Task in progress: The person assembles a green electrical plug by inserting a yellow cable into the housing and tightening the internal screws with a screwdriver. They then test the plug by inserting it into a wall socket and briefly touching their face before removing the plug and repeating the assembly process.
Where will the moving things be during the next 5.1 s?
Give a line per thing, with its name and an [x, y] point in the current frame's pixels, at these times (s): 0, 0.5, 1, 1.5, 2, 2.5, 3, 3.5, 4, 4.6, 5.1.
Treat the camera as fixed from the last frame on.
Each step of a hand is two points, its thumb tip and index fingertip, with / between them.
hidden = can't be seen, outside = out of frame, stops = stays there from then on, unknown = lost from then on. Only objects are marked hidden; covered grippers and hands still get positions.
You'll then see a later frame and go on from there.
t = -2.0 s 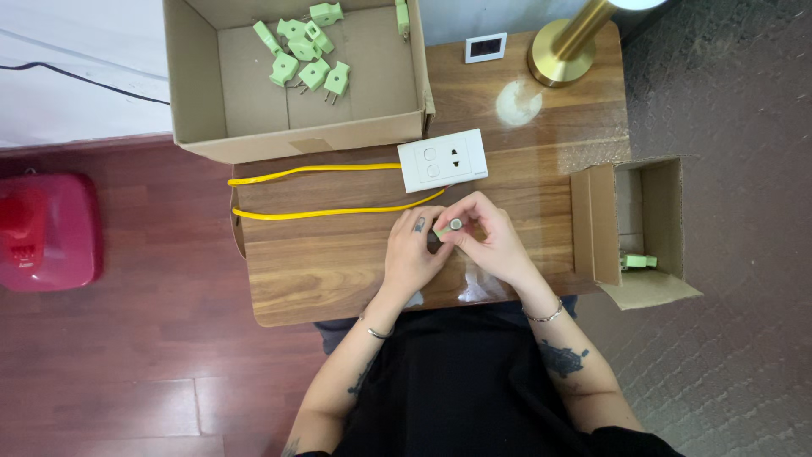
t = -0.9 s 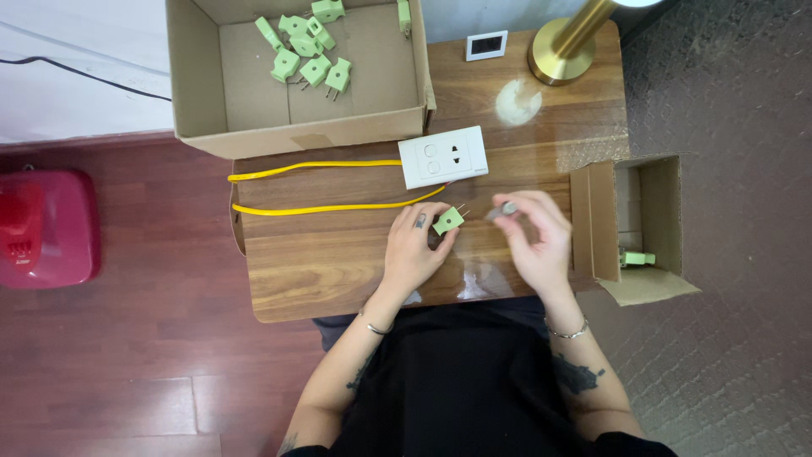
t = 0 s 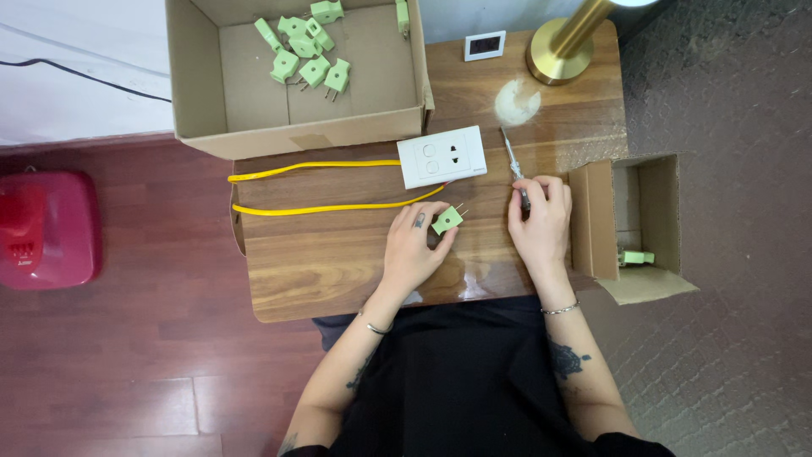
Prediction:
green plug cover: [447, 221] [448, 220] [448, 219] [449, 225] [447, 232] [448, 232] [464, 203] [461, 208] [458, 210] [466, 202] [472, 193]
metal plug prong: [461, 206] [460, 206] [461, 205] [466, 217] [466, 228] stops
metal plug prong: [464, 212] [465, 211] [466, 210] [468, 225] [466, 235] stops
left hand: [453, 231]/[446, 208] [455, 233]/[446, 207] [449, 230]/[450, 198] [448, 239]/[451, 211] [444, 248]/[444, 220] [442, 248]/[442, 225] [443, 247]/[443, 224] [444, 246]/[444, 223] [445, 245]/[444, 222] [445, 243]/[445, 219] [407, 231]/[431, 219]
right hand: [519, 194]/[518, 189] [482, 210]/[475, 206] [481, 208]/[475, 203] [481, 209]/[475, 204] [455, 246]/[457, 221] [455, 243]/[455, 222] [471, 214]/[472, 194] [472, 211]/[468, 203] [472, 215]/[462, 206] [478, 207]/[470, 200] [482, 204]/[473, 199]

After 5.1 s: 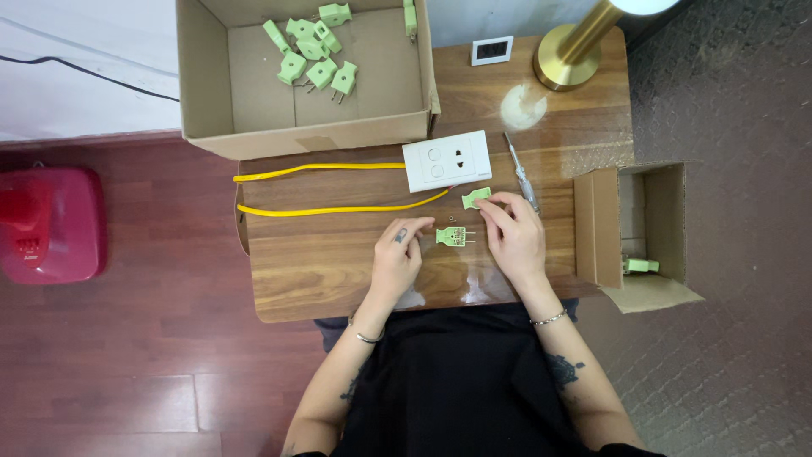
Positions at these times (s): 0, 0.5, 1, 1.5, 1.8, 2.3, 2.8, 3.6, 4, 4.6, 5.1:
metal plug prong: [469, 232] [469, 232] [468, 233] [467, 231] [466, 230] [474, 213] stops
metal plug prong: [469, 240] [469, 240] [470, 240] [468, 239] [468, 239] [468, 236] [467, 234] [468, 231] [473, 220] [474, 220] hidden
left hand: [410, 234]/[434, 222] [422, 228]/[434, 221] [430, 231]/[438, 231] [416, 234]/[439, 227] [446, 245]/[450, 228] stops
right hand: [486, 208]/[477, 203] [472, 233]/[471, 230] [471, 233]/[471, 233] [471, 231]/[470, 231] [472, 230]/[471, 231] [483, 217]/[482, 219] [470, 232]/[470, 228] [471, 233]/[473, 235] [480, 224]/[481, 224] [479, 225]/[481, 225] [467, 235]/[469, 226]

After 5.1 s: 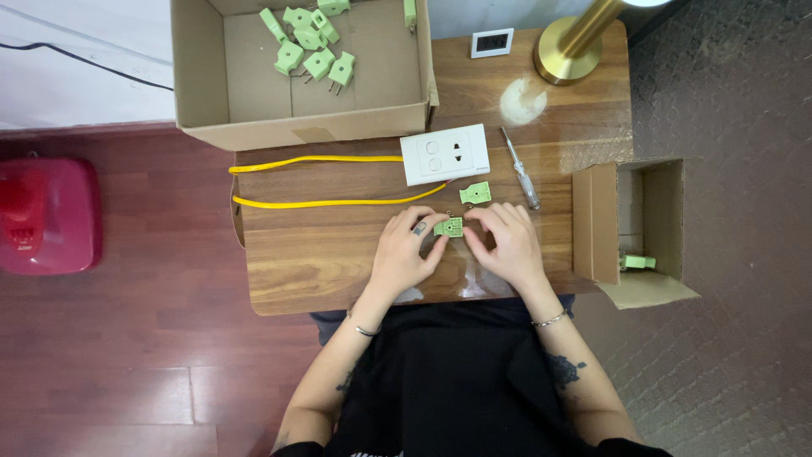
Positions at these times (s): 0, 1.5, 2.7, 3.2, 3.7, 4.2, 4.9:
yellow cable: [306, 204] [308, 222] stops
left hand: [445, 237]/[447, 219] [433, 240]/[438, 233] [430, 227]/[435, 225] stops

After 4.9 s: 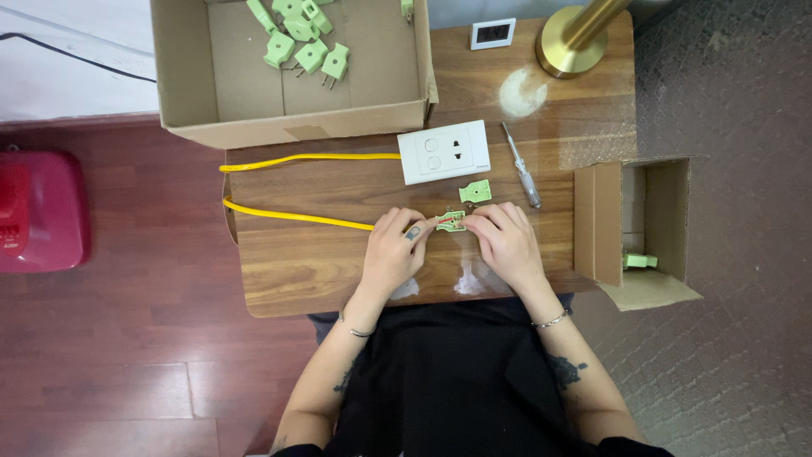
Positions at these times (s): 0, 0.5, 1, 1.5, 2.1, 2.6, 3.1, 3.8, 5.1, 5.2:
right hand: [469, 224]/[466, 224] [480, 226]/[466, 227] [473, 223]/[468, 222] [482, 211]/[484, 210] [475, 216]/[475, 216] [474, 218]/[470, 220] [463, 221]/[463, 218] [461, 222]/[460, 214] [482, 208]/[480, 195] [483, 210]/[484, 195]

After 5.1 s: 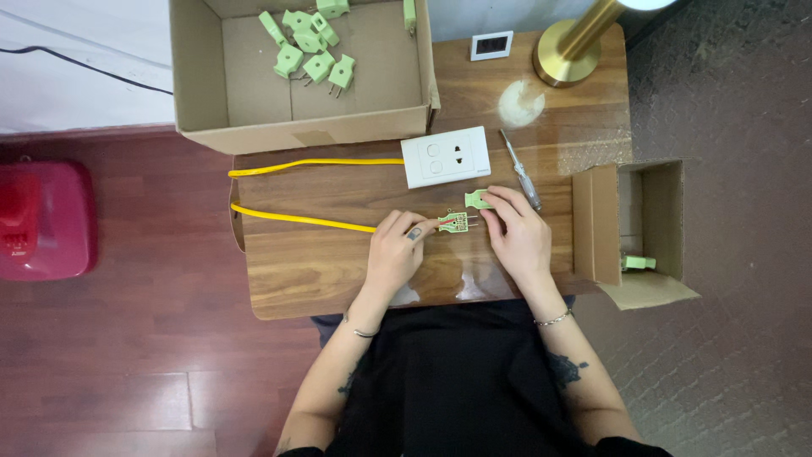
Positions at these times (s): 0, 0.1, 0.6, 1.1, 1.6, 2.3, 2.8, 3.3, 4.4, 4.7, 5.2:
green plug cover: [478, 199] [481, 202] [488, 199] [487, 198] [470, 214] [455, 222] stops
left hand: [431, 228]/[436, 225] [431, 227]/[436, 225] [430, 226]/[437, 225] [432, 226]/[437, 225] [433, 227]/[437, 226] [433, 226]/[437, 222] [442, 236]/[444, 214] [453, 239]/[456, 224] [454, 240]/[454, 237] [428, 224]/[448, 224] [429, 215]/[445, 216]
right hand: [483, 210]/[481, 197] [484, 212]/[485, 198] [489, 208]/[491, 190] [485, 212]/[498, 190] [471, 226]/[475, 202] [458, 232]/[456, 211] [459, 235]/[458, 219] stops

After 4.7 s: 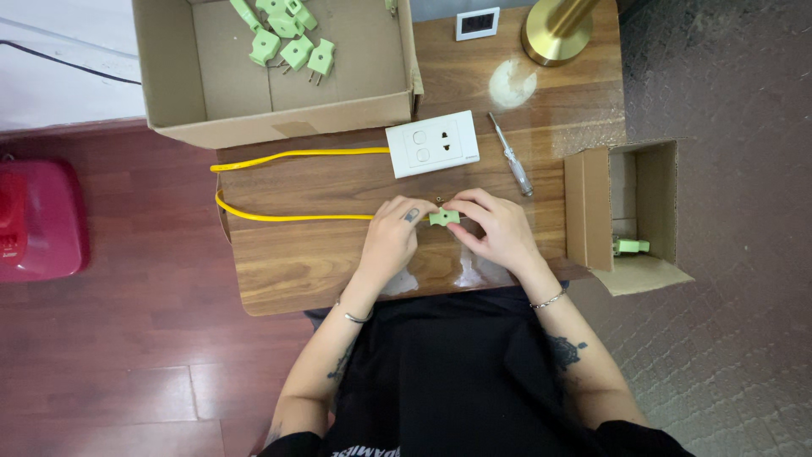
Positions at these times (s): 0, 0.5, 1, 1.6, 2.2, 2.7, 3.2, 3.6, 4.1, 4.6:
green plug housing base: [444, 220] [444, 219] [444, 218] [444, 218] [451, 217] [449, 217] [450, 218] [448, 218] [445, 213] [430, 186]
green plug cover: [444, 217] [444, 217] [444, 217] [444, 217] [451, 216] [449, 215] [450, 216] [448, 217] [443, 212] [430, 185]
metal plug prong: hidden hidden hidden hidden hidden hidden hidden [464, 213] [448, 189] [432, 167]
metal plug prong: hidden hidden hidden hidden hidden hidden hidden [464, 221] [452, 194] [440, 169]
left hand: [416, 214]/[437, 213] [417, 205]/[433, 205] [422, 206]/[424, 200] [421, 202]/[418, 201] [442, 221]/[441, 219] [442, 224]/[440, 215] [439, 226]/[445, 221] [435, 229]/[440, 223] [441, 226]/[443, 209] [428, 199]/[426, 185]
right hand: [449, 224]/[448, 208] [450, 224]/[448, 208] [449, 223]/[447, 208] [448, 223]/[446, 208] [450, 222]/[448, 208] [449, 222]/[447, 208] [450, 223]/[449, 207] [450, 228]/[448, 206] [473, 195]/[461, 186] [446, 203]/[443, 200]

